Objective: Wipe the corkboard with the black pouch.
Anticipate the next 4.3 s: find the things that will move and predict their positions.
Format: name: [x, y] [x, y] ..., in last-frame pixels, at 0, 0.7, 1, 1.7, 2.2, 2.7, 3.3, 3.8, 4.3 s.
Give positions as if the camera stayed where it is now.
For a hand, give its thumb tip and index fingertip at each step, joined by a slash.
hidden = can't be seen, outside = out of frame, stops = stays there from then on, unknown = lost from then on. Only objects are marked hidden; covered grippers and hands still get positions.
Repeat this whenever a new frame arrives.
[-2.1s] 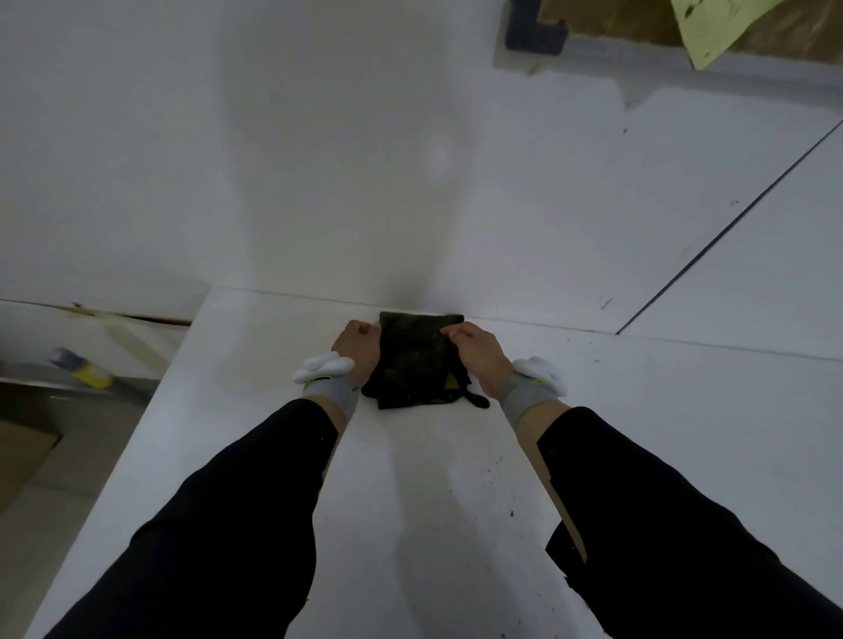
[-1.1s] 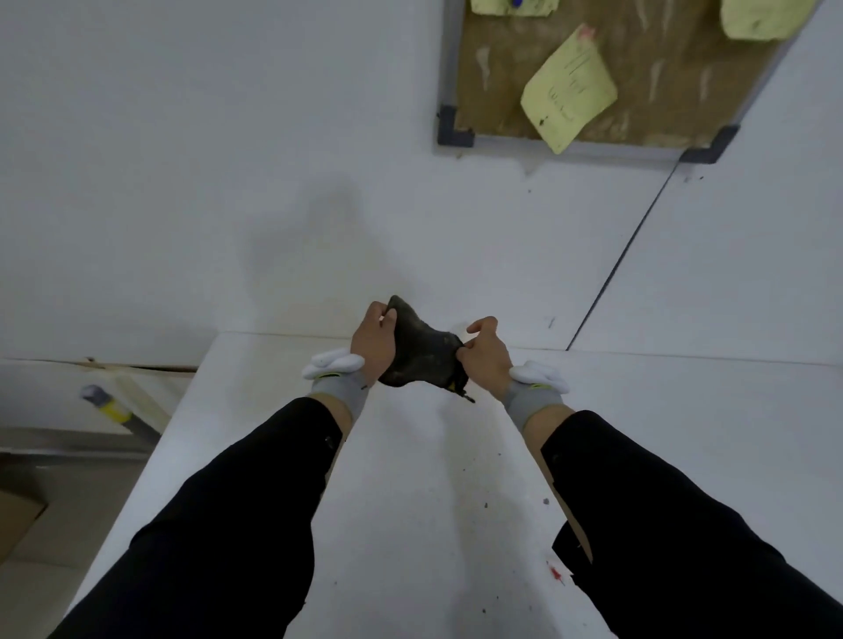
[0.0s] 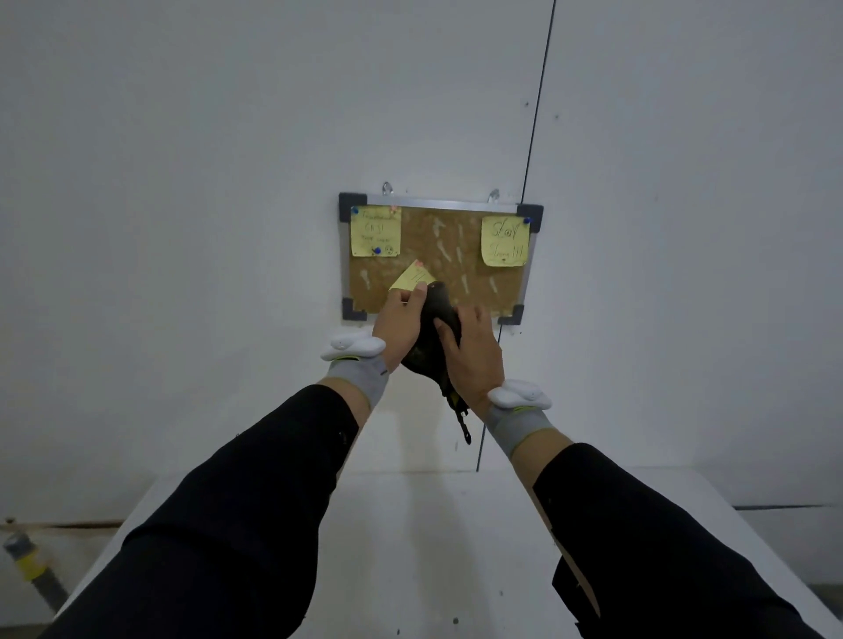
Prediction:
black fabric pouch: [433, 339] [440, 244] [433, 251] [438, 259] [432, 265] [434, 257] [430, 281] [443, 254] [446, 294]
left hand: [422, 282]/[421, 303] [412, 239]/[410, 249] [404, 244]/[403, 256] [400, 254]/[397, 261] [400, 265]/[403, 272] [402, 258]/[395, 262] [396, 274]/[393, 275] [402, 274]/[398, 276] [407, 284]/[406, 284]
right hand: [439, 319]/[448, 321] [450, 225]/[451, 210] [445, 245]/[439, 222] [449, 248]/[441, 228] [446, 255]/[434, 237] [447, 243]/[433, 222] [445, 279]/[433, 257] [455, 238]/[447, 219] [461, 285]/[452, 267]

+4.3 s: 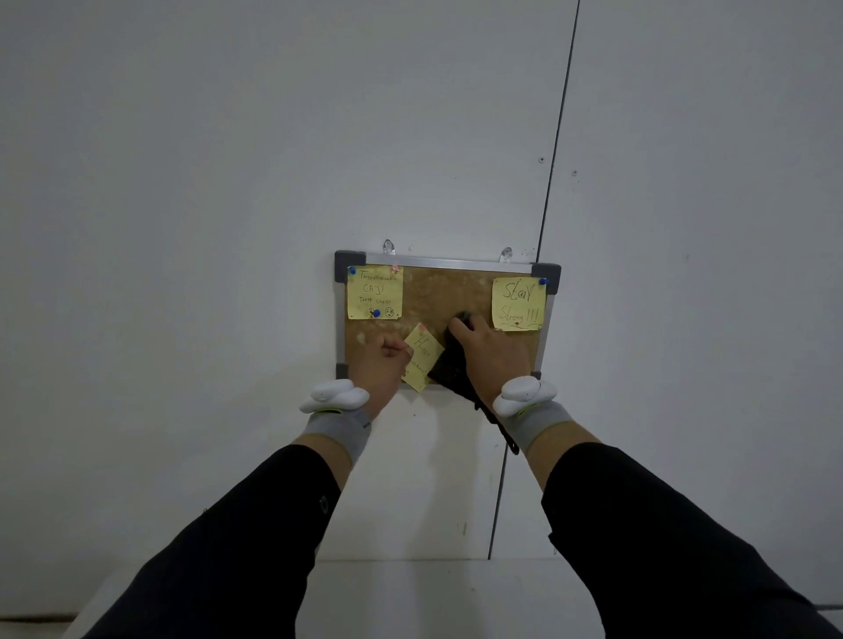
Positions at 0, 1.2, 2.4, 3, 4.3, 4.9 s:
black fabric pouch: [453, 364] [376, 372] [365, 403] [366, 369] [379, 407] [388, 390]
left hand: [409, 350]/[408, 350] [392, 332]/[370, 317] [355, 362]/[348, 367] [354, 328]/[345, 329] [373, 367]/[368, 366] [370, 347]/[360, 345]
right hand: [471, 350]/[460, 330] [404, 330]/[392, 324] [402, 342]/[399, 343] [403, 344]/[400, 344] [441, 353]/[446, 357] [449, 342]/[448, 353]

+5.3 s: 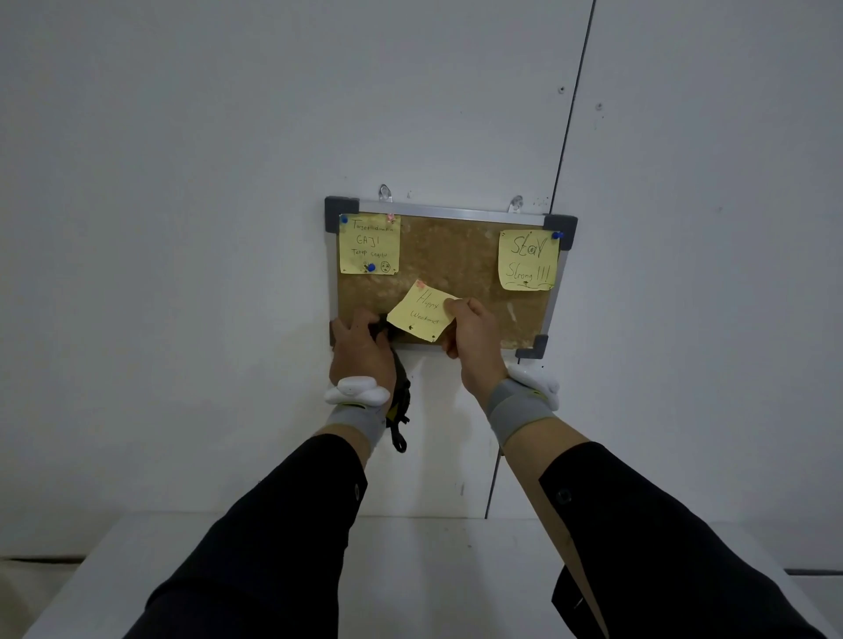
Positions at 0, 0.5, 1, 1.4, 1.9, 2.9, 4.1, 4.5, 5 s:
black fabric pouch: [398, 373] [408, 365] [417, 374] [418, 399] [463, 425] [466, 270] [473, 342] [464, 315] [462, 342]
left hand: [378, 329]/[374, 323] [385, 312]/[379, 314] [391, 326]/[390, 328] [398, 344]/[395, 350] [450, 364]/[449, 388] [447, 260]/[444, 266] [440, 327]/[434, 326] [431, 335]/[419, 333] [427, 338]/[411, 334]
right hand: [450, 308]/[448, 316] [447, 297]/[441, 305] [449, 310]/[445, 319] [450, 314]/[436, 330] [470, 359]/[465, 378] [472, 245]/[470, 224] [495, 357]/[479, 339] [470, 295]/[465, 283] [479, 348]/[463, 317]

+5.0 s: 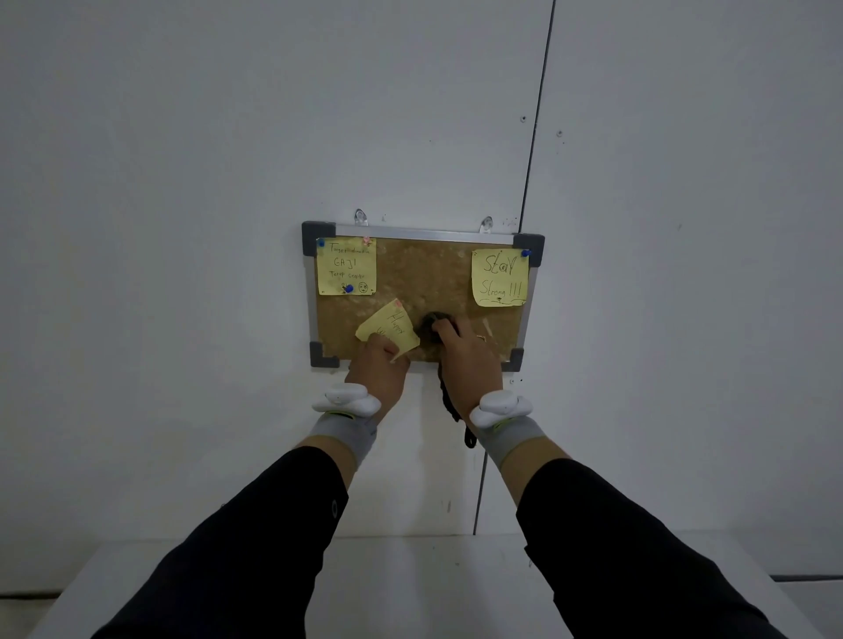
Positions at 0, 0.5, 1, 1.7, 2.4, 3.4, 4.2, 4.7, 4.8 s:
black fabric pouch: [440, 358] [447, 356] [434, 307] [454, 367] [474, 376] [501, 335] [496, 383] [514, 334] [512, 340]
left hand: [406, 355]/[391, 352] [414, 342]/[408, 341] [409, 342]/[413, 340] [442, 350]/[439, 351] [495, 344]/[453, 333] [500, 309]/[483, 293] [483, 369]/[482, 362] [497, 315]/[493, 307] [494, 322]/[495, 314]
right hand: [457, 364]/[439, 334] [450, 325]/[447, 313] [454, 315]/[445, 288] [467, 369]/[457, 349] [499, 348]/[486, 337] [524, 267]/[519, 278] [521, 280]/[514, 288] stops

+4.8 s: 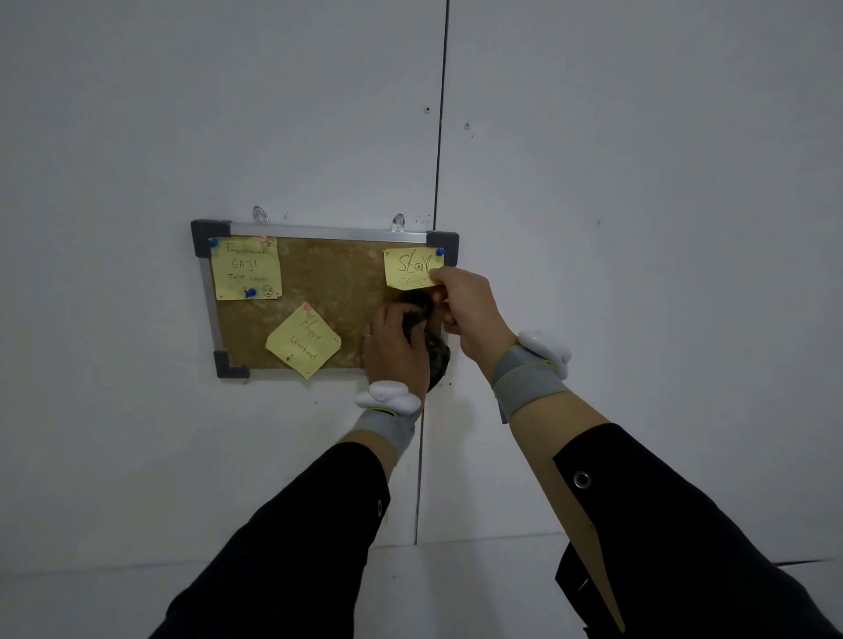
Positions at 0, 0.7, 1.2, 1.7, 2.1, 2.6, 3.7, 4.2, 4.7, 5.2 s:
black fabric pouch: [432, 343] [437, 381] [449, 358] [442, 393] [431, 419] [437, 375] [402, 370] [440, 362] [428, 418] [420, 407]
left hand: [413, 325]/[414, 316] [422, 357]/[422, 351] [433, 342]/[435, 335] [426, 370]/[428, 365] [419, 373]/[418, 366] [396, 364]/[399, 367] [377, 367]/[382, 367] stops
right hand: [437, 275]/[426, 283] [451, 287]/[444, 299] [458, 288]/[447, 308] [471, 322]/[454, 341] [438, 375]/[434, 380] [449, 346]/[447, 335] [414, 379]/[408, 366] [446, 357]/[448, 343] [444, 400]/[440, 382] [434, 386]/[429, 376]

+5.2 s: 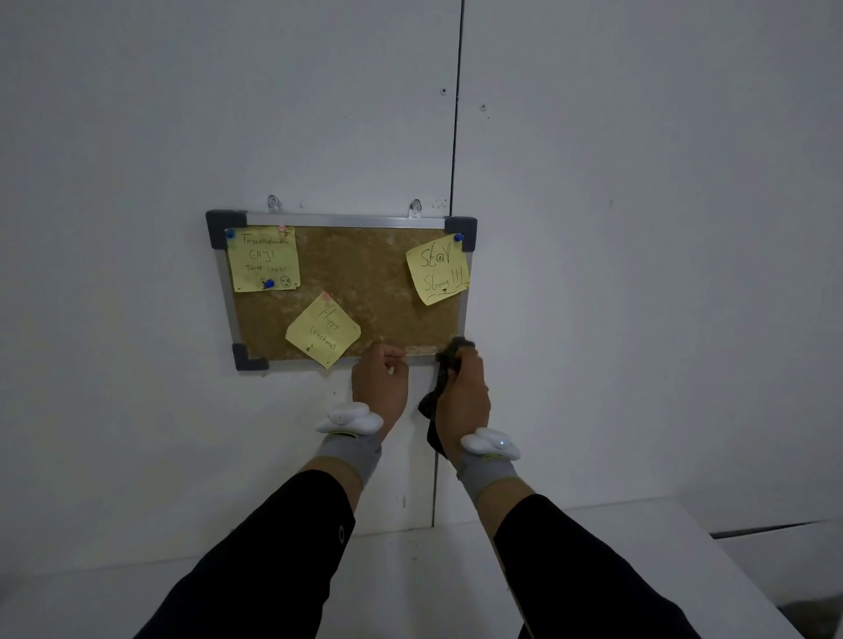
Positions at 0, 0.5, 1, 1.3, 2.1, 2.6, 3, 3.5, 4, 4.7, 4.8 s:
black fabric pouch: [440, 393] [456, 371] [457, 373] [422, 361] [374, 347] [368, 297] [376, 353] [382, 387] [367, 309] [392, 223] [380, 220]
yellow note with pink pin: [323, 329] [323, 329] [323, 329] [323, 329] [323, 329] [330, 323] [315, 323] [286, 320] [286, 320] [286, 320] hidden
left hand: [397, 359]/[399, 355] [406, 351]/[413, 352] [418, 345]/[423, 344] [400, 326]/[401, 328] [345, 345]/[342, 347] [337, 344]/[333, 345] [334, 352]/[330, 354] [365, 337]/[367, 340] [371, 259]/[358, 244] [374, 221]/[379, 199] [360, 222]/[365, 201]
right hand: [453, 371]/[448, 361] [477, 339]/[475, 326] [476, 348]/[469, 336] [424, 332]/[422, 318] [388, 364]/[376, 343] [382, 304]/[373, 285] [383, 356]/[374, 336] [385, 340]/[381, 331] [388, 248]/[375, 245] [403, 244]/[413, 220] [414, 238]/[418, 215]

